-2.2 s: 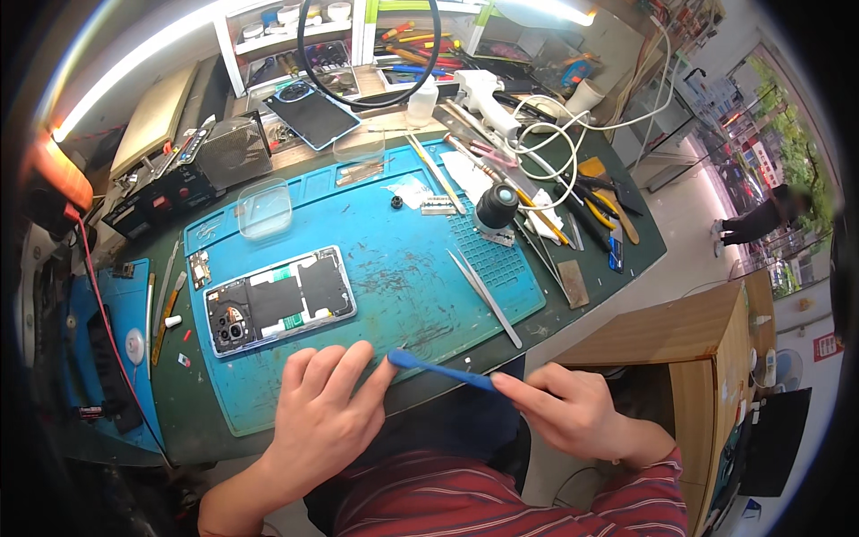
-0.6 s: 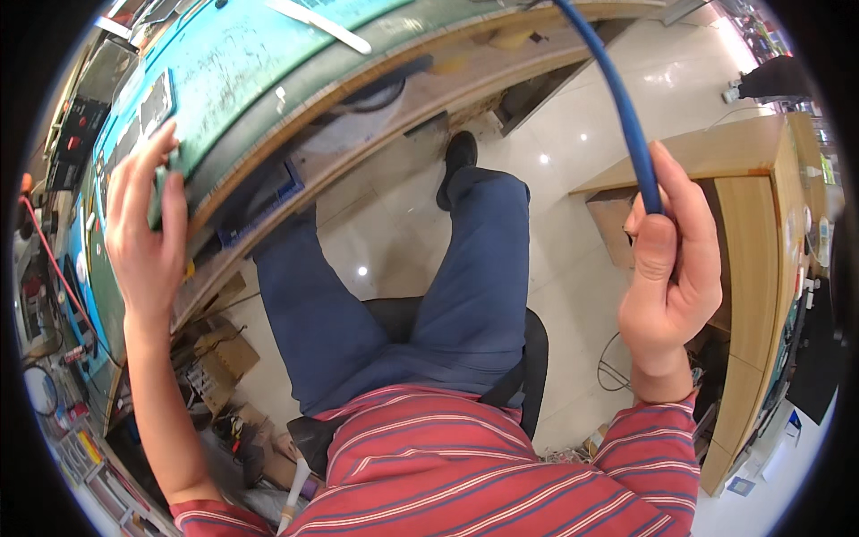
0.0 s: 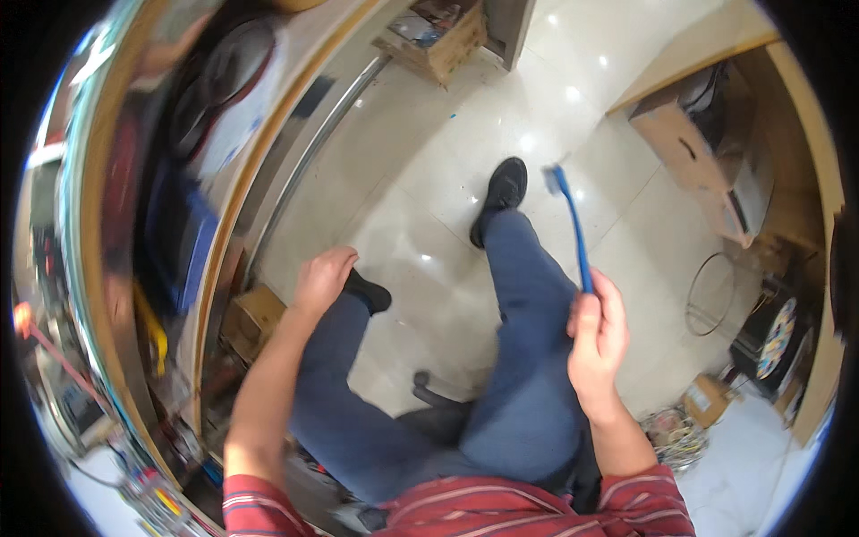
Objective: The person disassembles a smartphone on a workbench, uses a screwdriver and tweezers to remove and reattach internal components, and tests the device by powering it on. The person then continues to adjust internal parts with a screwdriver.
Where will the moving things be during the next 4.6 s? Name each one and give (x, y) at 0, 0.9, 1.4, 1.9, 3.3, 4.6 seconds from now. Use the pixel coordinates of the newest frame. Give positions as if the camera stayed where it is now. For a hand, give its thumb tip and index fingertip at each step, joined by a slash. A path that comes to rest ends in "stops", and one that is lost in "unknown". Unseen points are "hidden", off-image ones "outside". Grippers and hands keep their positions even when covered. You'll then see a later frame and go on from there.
blue toothbrush: (578, 242) (665, 326) (632, 300) (329, 250) (177, 12) (177, 12)
opened smartphone: (71, 248) (71, 248) (71, 248) (71, 248) (71, 248) (63, 289)
left hand: (352, 258)/(349, 252) (358, 197)/(357, 196) (378, 219)/(379, 222) (230, 375)/(221, 347) (74, 296)/(62, 280) (82, 307)/(41, 284)
right hand: (588, 300)/(589, 270) (658, 355)/(651, 356) (628, 329)/(621, 309) (261, 399)/(228, 348) (58, 244)/(63, 235) (67, 243)/(56, 257)

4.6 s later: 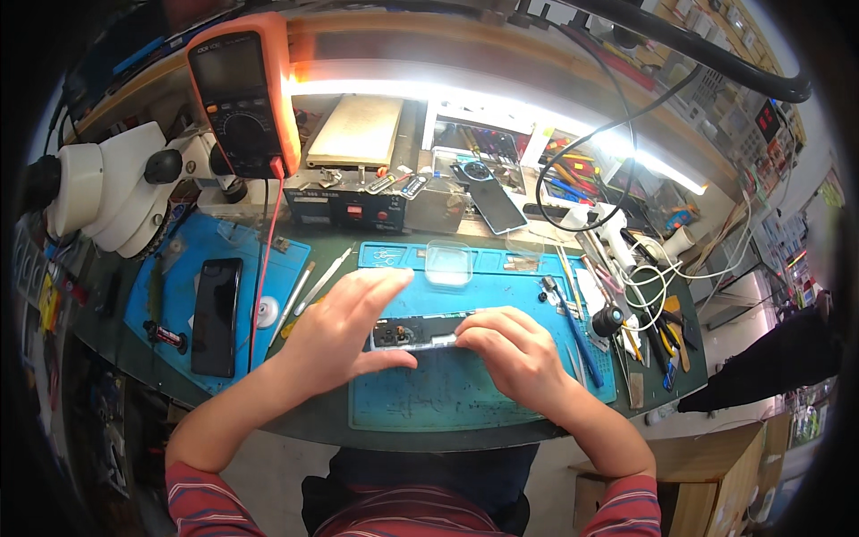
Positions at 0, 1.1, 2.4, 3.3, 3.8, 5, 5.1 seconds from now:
opened smartphone: (420, 332) (454, 330) (470, 339) stops
left hand: (411, 361)/(408, 274) (415, 348)/(429, 314) (428, 353)/(450, 331) (431, 358)/(460, 334) (433, 358)/(465, 337) (434, 356)/(469, 343) (433, 355)/(469, 343)
right hand: (476, 351)/(465, 339) (502, 359)/(497, 352) (492, 340)/(489, 328) (487, 343)/(485, 332) (488, 344)/(482, 333) (489, 350)/(485, 335) (491, 351)/(486, 334)

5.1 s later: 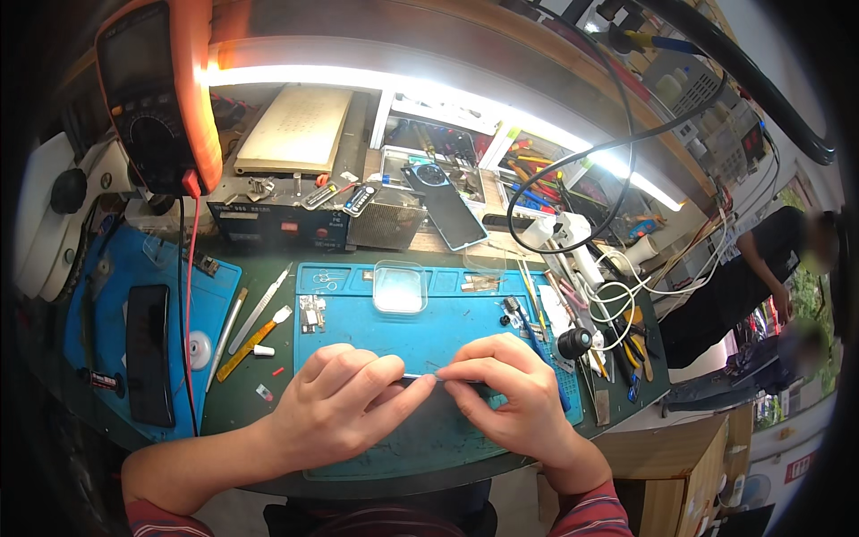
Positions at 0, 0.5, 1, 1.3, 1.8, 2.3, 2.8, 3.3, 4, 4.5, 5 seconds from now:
opened smartphone: (423, 380) (425, 379) (423, 377) (423, 378) (423, 378) (422, 378) (422, 378) (422, 377) (422, 377) (422, 376) (418, 404)
left hand: (388, 395)/(428, 384) (386, 396)/(423, 383) (383, 399)/(422, 382) (376, 396)/(422, 381) (371, 391)/(424, 382) unknown
right hand: (453, 389)/(447, 374) (459, 392)/(447, 372) (458, 391)/(444, 373) (457, 389)/(448, 371) (458, 392)/(448, 376) (456, 392)/(443, 380) (462, 396)/(448, 376) (456, 390)/(443, 379) (456, 391)/(442, 379) (454, 392)/(441, 378) (453, 431)/(444, 416)

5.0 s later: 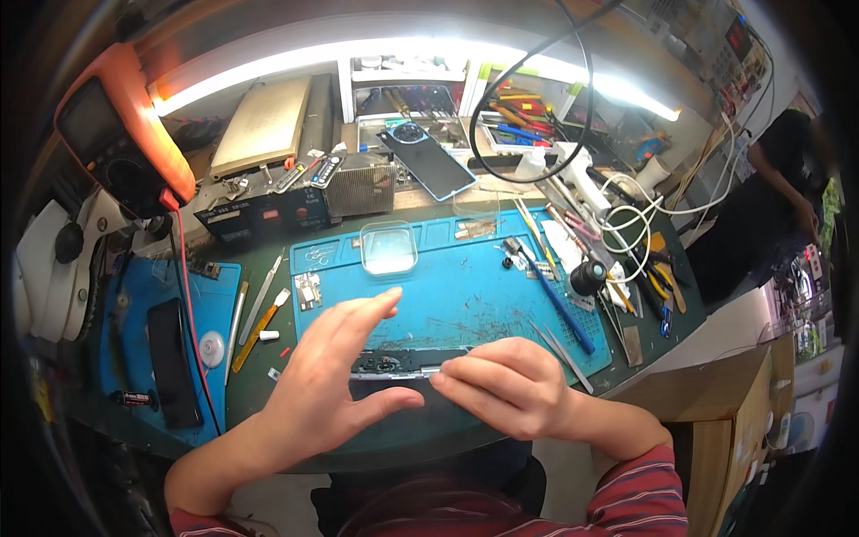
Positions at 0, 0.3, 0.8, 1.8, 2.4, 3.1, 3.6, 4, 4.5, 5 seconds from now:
opened smartphone: (417, 364) (441, 377) (437, 361) (432, 356) (433, 356) (431, 356) (435, 356) (437, 355) (421, 356) (427, 355)
silver tweezers: (564, 357) (564, 357) (547, 337) (514, 209) (641, 274) hidden hidden hidden hidden hidden
tweezers with yellow label: (616, 289) (616, 289) (616, 289) (616, 289) (616, 289) (616, 289) (575, 244) (625, 240) (562, 299) (518, 289)
left hand: (415, 403)/(396, 296) (422, 423)/(420, 331) (401, 400)/(406, 329) (398, 397)/(400, 316) (385, 398)/(397, 325) (399, 413)/(400, 334) (402, 405)/(395, 326) (405, 401)/(396, 320) (355, 372)/(347, 295) (408, 411)/(407, 334)
right hand: (462, 389)/(445, 374) (457, 421)/(444, 409) (552, 367)/(553, 343) (520, 223)/(524, 202) (651, 286)/(645, 273) (588, 262)/(582, 255) (609, 275)/(568, 257) (633, 249)/(619, 229) (517, 297)/(506, 280) (484, 300)/(479, 280)

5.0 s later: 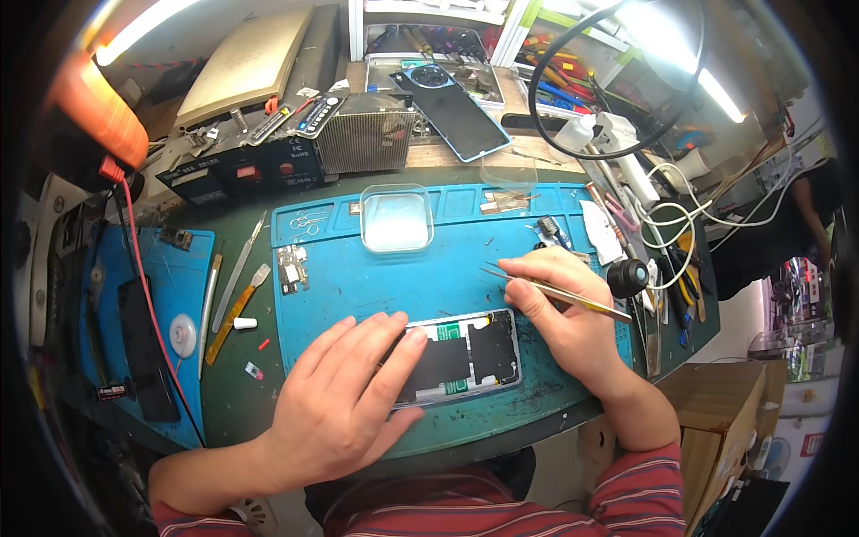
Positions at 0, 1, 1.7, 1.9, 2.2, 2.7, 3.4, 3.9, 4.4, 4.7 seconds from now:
tweezers with yellow label: (558, 293) (564, 286) (564, 287) (564, 288) (580, 276) (569, 255) (568, 262) (529, 331) (585, 334) (515, 378)
tiny dark phone part: hidden (489, 241) (489, 241) (489, 241) (489, 241) (489, 241) (485, 245) (430, 335) hidden hidden
left hand: (407, 414)/(414, 333) (413, 411)/(415, 336) (416, 412)/(417, 333) (414, 414)/(417, 333) (411, 415)/(416, 333) (405, 413)/(418, 339) (419, 424)/(414, 342) (418, 355)/(419, 322) (415, 357)/(424, 315) (426, 377)/(430, 329)
right hand: (508, 291)/(504, 266) (521, 294)/(528, 269) (520, 297)/(527, 272) (520, 298)/(527, 273) (541, 275)/(538, 261) (531, 244)/(517, 247) (526, 252)/(512, 249) (506, 331)/(477, 328) (525, 321)/(496, 314) (463, 366)/(455, 348)

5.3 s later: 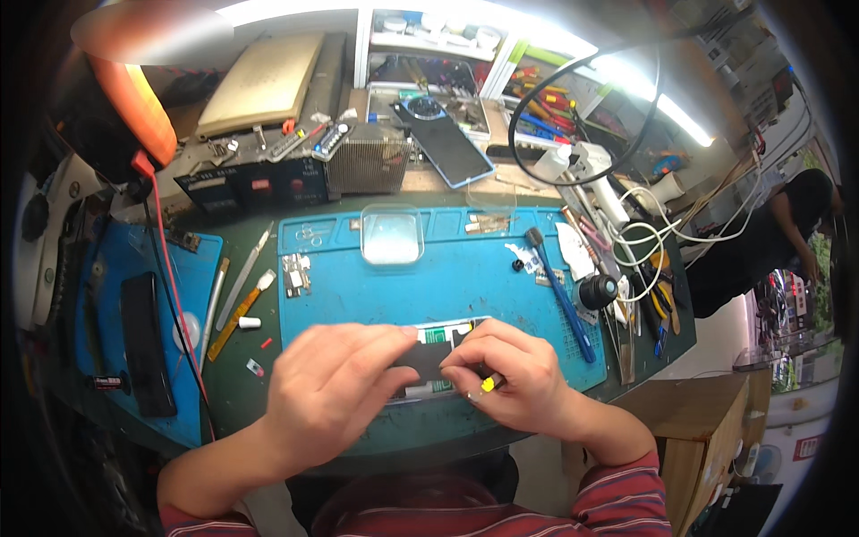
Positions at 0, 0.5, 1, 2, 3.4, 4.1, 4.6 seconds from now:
tweezers with yellow label: (489, 384) (456, 453) (444, 455) (436, 461) (434, 465) (437, 460) (551, 429)
left hand: (406, 385)/(409, 334) (398, 422)/(408, 344) (406, 410)/(402, 338) (387, 412)/(392, 323) unknown
right hand: (447, 374)/(449, 363) (451, 410)/(446, 401) (442, 415)/(433, 400) (453, 426)/(427, 403) (453, 427)/(426, 403) (447, 417)/(430, 394) (522, 431)/(489, 376)

